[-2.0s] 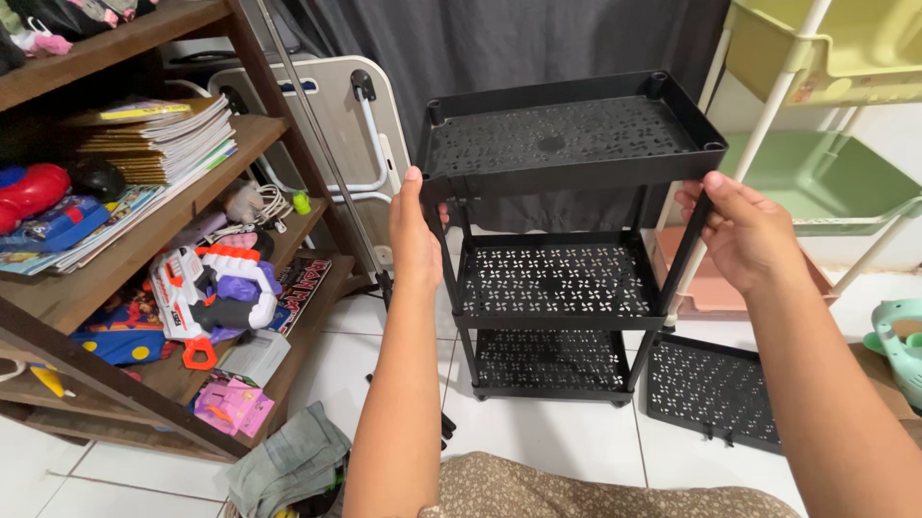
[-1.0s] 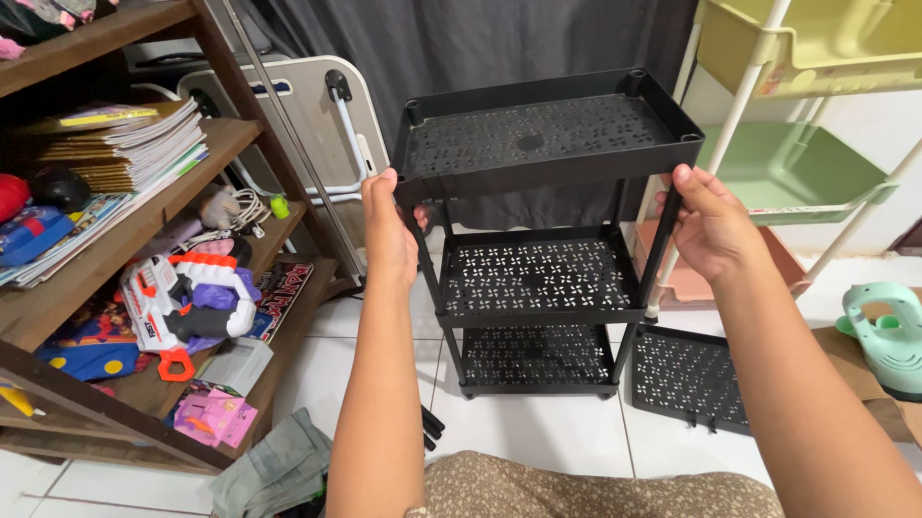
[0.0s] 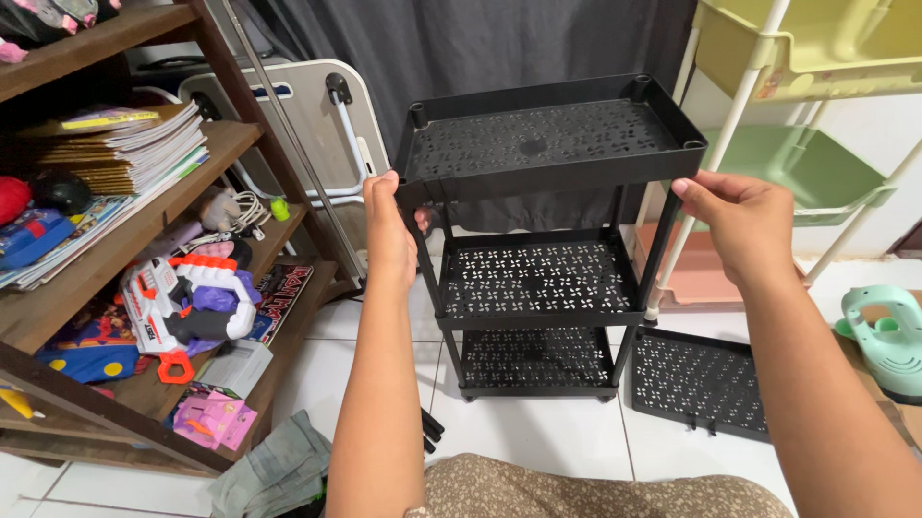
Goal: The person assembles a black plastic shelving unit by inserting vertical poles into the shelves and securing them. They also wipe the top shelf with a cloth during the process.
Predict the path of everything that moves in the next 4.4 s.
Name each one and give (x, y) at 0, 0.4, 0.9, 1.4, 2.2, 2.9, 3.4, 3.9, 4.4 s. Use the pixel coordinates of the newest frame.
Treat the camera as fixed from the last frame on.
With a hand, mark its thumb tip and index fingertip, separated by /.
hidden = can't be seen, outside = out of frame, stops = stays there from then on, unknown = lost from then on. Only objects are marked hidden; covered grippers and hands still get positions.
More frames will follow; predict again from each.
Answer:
right hand: (682, 185)/(685, 173) (686, 184)/(698, 158) (677, 193)/(708, 120) (679, 192)/(683, 148) (702, 161)/(700, 137) (693, 166)/(679, 158) (725, 148)/(693, 156) (695, 135)/(681, 149) (697, 136)/(678, 154)

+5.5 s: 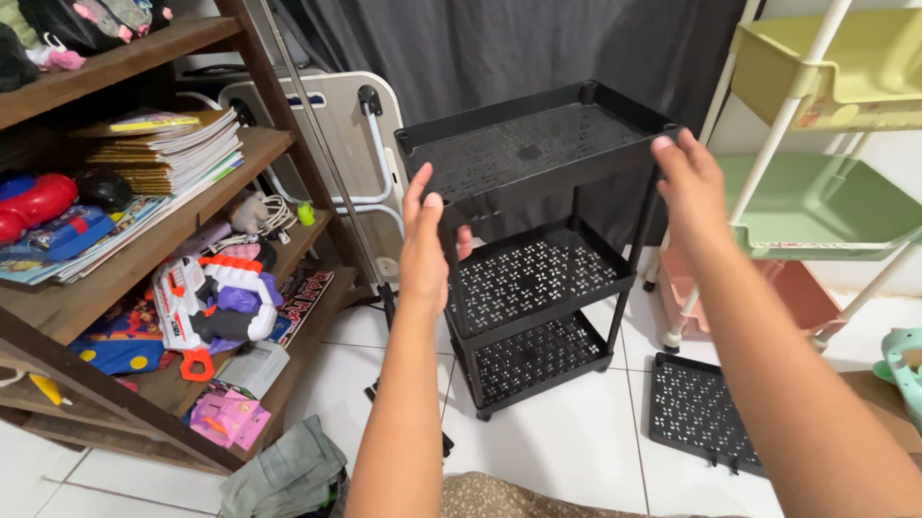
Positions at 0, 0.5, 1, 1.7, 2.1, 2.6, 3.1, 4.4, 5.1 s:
left hand: (432, 195)/(429, 166) (480, 201)/(489, 180) (430, 180)/(422, 154) (464, 191)/(481, 184) (447, 201)/(464, 177) (472, 224)/(452, 170) (480, 218)/(445, 172) (480, 207)/(469, 188) (453, 208)/(465, 180)
right hand: (664, 143)/(679, 132) (496, 232)/(499, 192) (528, 222)/(557, 206) (619, 176)/(633, 201) (619, 148)/(599, 160) (641, 145)/(608, 161) (638, 148)/(604, 158) (641, 148)/(604, 153) (593, 159)/(582, 151)

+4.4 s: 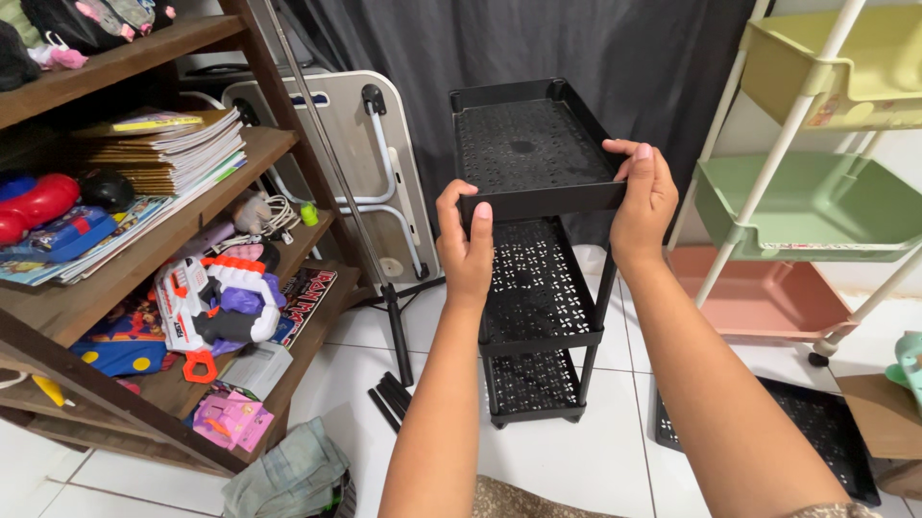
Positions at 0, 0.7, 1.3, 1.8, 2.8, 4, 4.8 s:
left hand: (484, 208)/(473, 189) (457, 209)/(470, 180) (465, 234)/(468, 214) (465, 236)/(470, 215) (444, 209)/(441, 192) (452, 189)/(478, 194) (452, 194)/(478, 196)
right hand: (648, 149)/(610, 154) (599, 160)/(588, 152) (467, 227)/(465, 186) (469, 225)/(463, 188) (465, 227)/(464, 191) (470, 232)/(472, 203) (468, 234)/(472, 205)

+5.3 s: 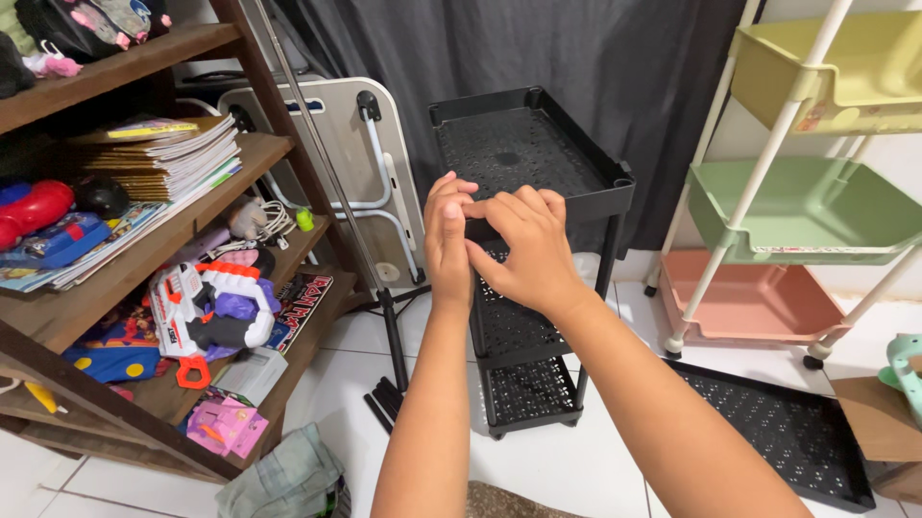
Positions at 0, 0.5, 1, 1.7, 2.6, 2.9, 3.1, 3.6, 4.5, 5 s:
black three-tier plastic shelving cart: (523, 252) (525, 253) (531, 255) (537, 256) (548, 255) (544, 256) (545, 254) (550, 255) stops
left hand: (448, 207)/(475, 203) (481, 207)/(495, 207) (483, 181)/(494, 160) (514, 185)/(512, 179) (454, 214)/(425, 176) (449, 221)/(425, 183) (447, 223)/(428, 187) (422, 135)/(425, 148) (428, 174)/(438, 152) (425, 171)/(437, 159)
right hand: (467, 247)/(468, 214) (487, 248)/(495, 219) (534, 235)/(554, 216) (658, 189)/(663, 185) (475, 223)/(463, 185) (479, 220)/(464, 192) stops

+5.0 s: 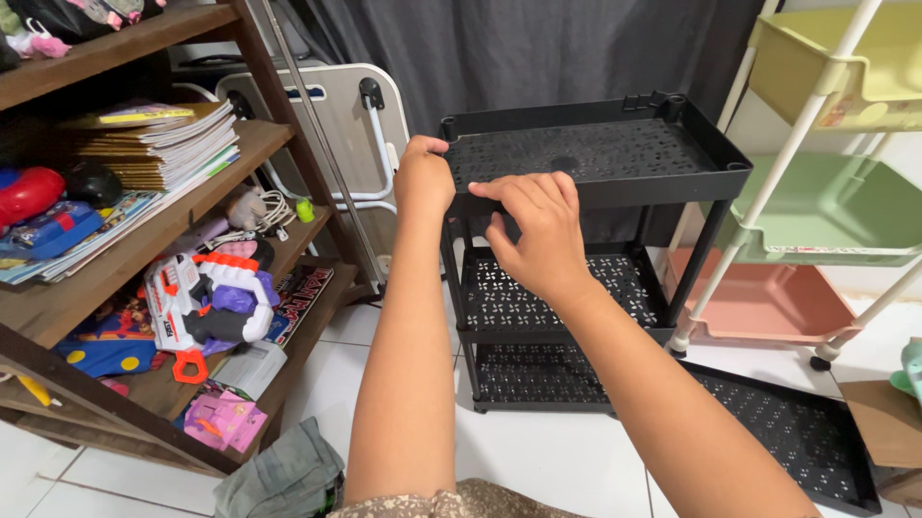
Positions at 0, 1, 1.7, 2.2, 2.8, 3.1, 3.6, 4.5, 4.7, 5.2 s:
left hand: (430, 162)/(442, 149) (442, 212)/(442, 209) (435, 213)/(452, 227) (434, 212)/(451, 233) (429, 220)/(454, 230) (431, 221)/(446, 239) (427, 222)/(447, 241) (433, 221)/(453, 232) (432, 220)/(452, 235) (431, 226)/(455, 226)
right hand: (497, 216)/(478, 189) (495, 222)/(478, 189) (491, 224)/(474, 191) (487, 231)/(473, 191) (485, 224)/(475, 187) (462, 233)/(462, 189) (427, 225)/(431, 193) (431, 228)/(436, 198) stops

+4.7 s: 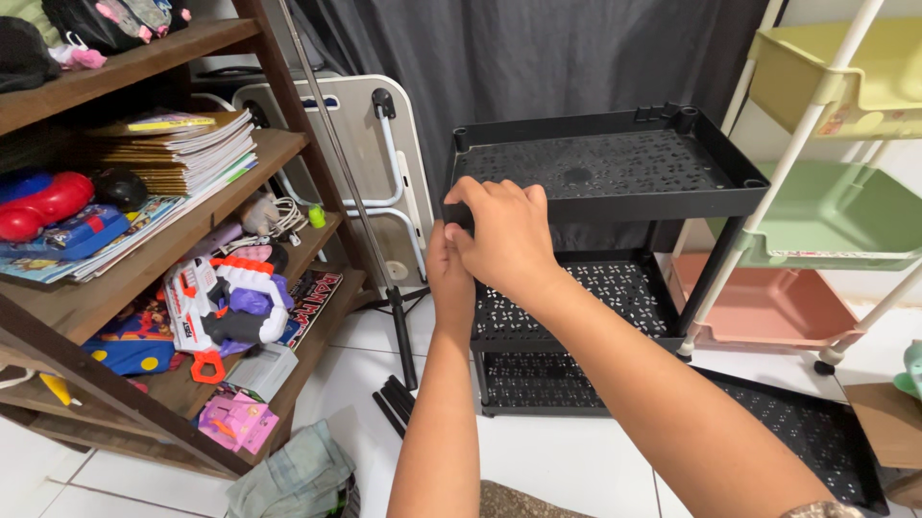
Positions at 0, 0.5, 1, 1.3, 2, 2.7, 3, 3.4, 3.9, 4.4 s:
left hand: (450, 224)/(468, 239) (449, 230)/(471, 230) (450, 230)/(473, 226) (450, 230)/(470, 224) (450, 231)/(471, 230) (423, 207)/(463, 222) (430, 197)/(469, 221) (433, 201)/(461, 215) (434, 204)/(458, 209) (437, 207)/(456, 210)
right hand: (450, 232)/(455, 204) (450, 234)/(455, 207) (450, 235)/(456, 210) (450, 236)/(456, 211) (452, 237)/(457, 213) (460, 239)/(454, 201) stops

